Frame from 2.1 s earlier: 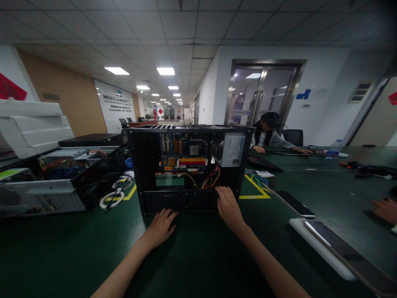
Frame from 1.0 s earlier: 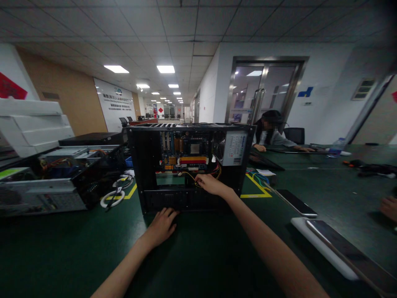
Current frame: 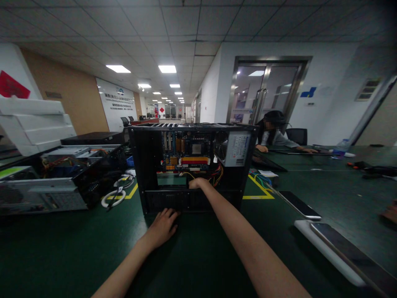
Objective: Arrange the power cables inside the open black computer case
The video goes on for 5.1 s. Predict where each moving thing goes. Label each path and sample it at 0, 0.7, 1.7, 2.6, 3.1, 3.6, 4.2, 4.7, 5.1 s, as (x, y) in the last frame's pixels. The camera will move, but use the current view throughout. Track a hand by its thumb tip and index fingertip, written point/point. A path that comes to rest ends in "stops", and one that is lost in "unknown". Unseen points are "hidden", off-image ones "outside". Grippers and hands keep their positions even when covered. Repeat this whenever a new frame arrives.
bundle of red, yellow and black power cables: (212, 179) (213, 177) (196, 180) (196, 180) (196, 180) (196, 181) (201, 180) (211, 180) (211, 180)
right hand: (191, 194)/(192, 196) (191, 189)/(192, 189) (199, 174)/(198, 174) (199, 174)/(199, 173) (199, 173)/(199, 173) (199, 174)/(199, 173) (202, 174)/(201, 175) (223, 183)/(220, 184) (227, 198)/(222, 188)

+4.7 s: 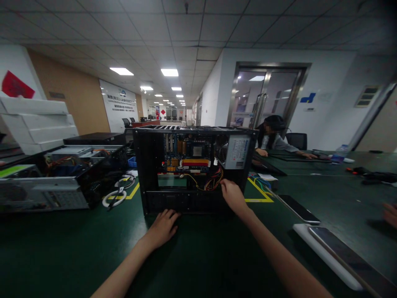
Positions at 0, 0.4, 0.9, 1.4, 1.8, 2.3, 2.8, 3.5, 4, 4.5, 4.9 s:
bundle of red, yellow and black power cables: (212, 181) (212, 181) (212, 181) (213, 177) (213, 180) (213, 180) (212, 181) (196, 181) stops
right hand: (222, 185)/(220, 186) (226, 200)/(222, 190) (224, 193)/(221, 184) (195, 182)/(193, 183) (191, 191)/(191, 191) (191, 195)/(191, 197) (192, 194)/(190, 195) (197, 177)/(198, 174) stops

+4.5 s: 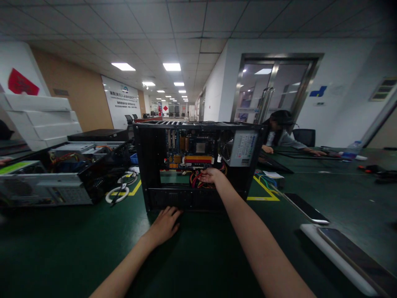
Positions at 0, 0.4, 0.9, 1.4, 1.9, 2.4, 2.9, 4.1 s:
bundle of red, yellow and black power cables: (198, 179) (198, 179) (198, 179) (198, 180) (209, 180) (214, 179) (214, 179) (215, 175)
right hand: (202, 172)/(201, 171) (202, 172)/(202, 170) (202, 172)/(203, 170) (202, 172)/(202, 171) (209, 172)/(208, 172) (230, 185)/(226, 184) (229, 196)/(225, 189) (198, 180)/(196, 183)

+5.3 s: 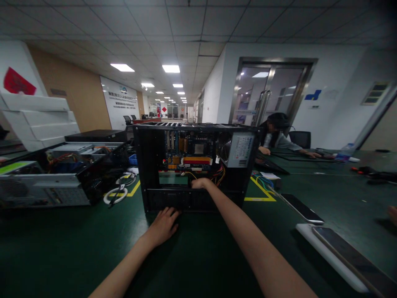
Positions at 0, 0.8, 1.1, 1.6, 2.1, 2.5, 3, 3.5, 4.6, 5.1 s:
bundle of red, yellow and black power cables: (214, 179) (214, 176) (197, 181) stops
right hand: (193, 193)/(192, 194) (191, 185)/(194, 186) (196, 177)/(198, 177) (200, 174)/(199, 174) stops

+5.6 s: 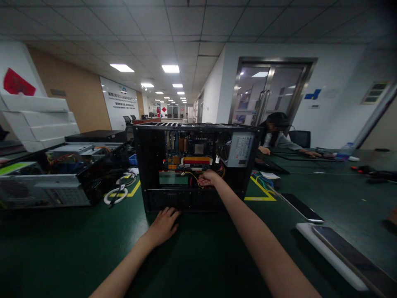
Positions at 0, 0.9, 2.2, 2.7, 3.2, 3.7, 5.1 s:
bundle of red, yellow and black power cables: (200, 181) (212, 180) (211, 176) (213, 176) (214, 179) (214, 178) (197, 180)
right hand: (200, 177)/(199, 177) (232, 202)/(224, 197) (206, 178)/(202, 177) (193, 188)/(192, 188) (193, 193)/(193, 195) (192, 191)/(193, 192) (201, 174)/(197, 173)

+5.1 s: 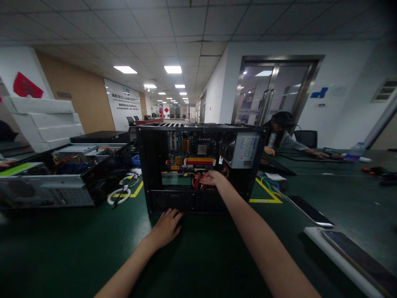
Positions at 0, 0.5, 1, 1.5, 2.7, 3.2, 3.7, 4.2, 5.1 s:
bundle of red, yellow and black power cables: (200, 181) (200, 182) (200, 181) (200, 181) (215, 181) stops
right hand: (204, 175)/(200, 173) (204, 175)/(199, 173) (204, 174)/(200, 172) (204, 174)/(200, 173) (229, 188)/(224, 186) (233, 204)/(225, 191) (232, 205)/(225, 191) (219, 186)/(213, 185) (198, 193)/(197, 195)

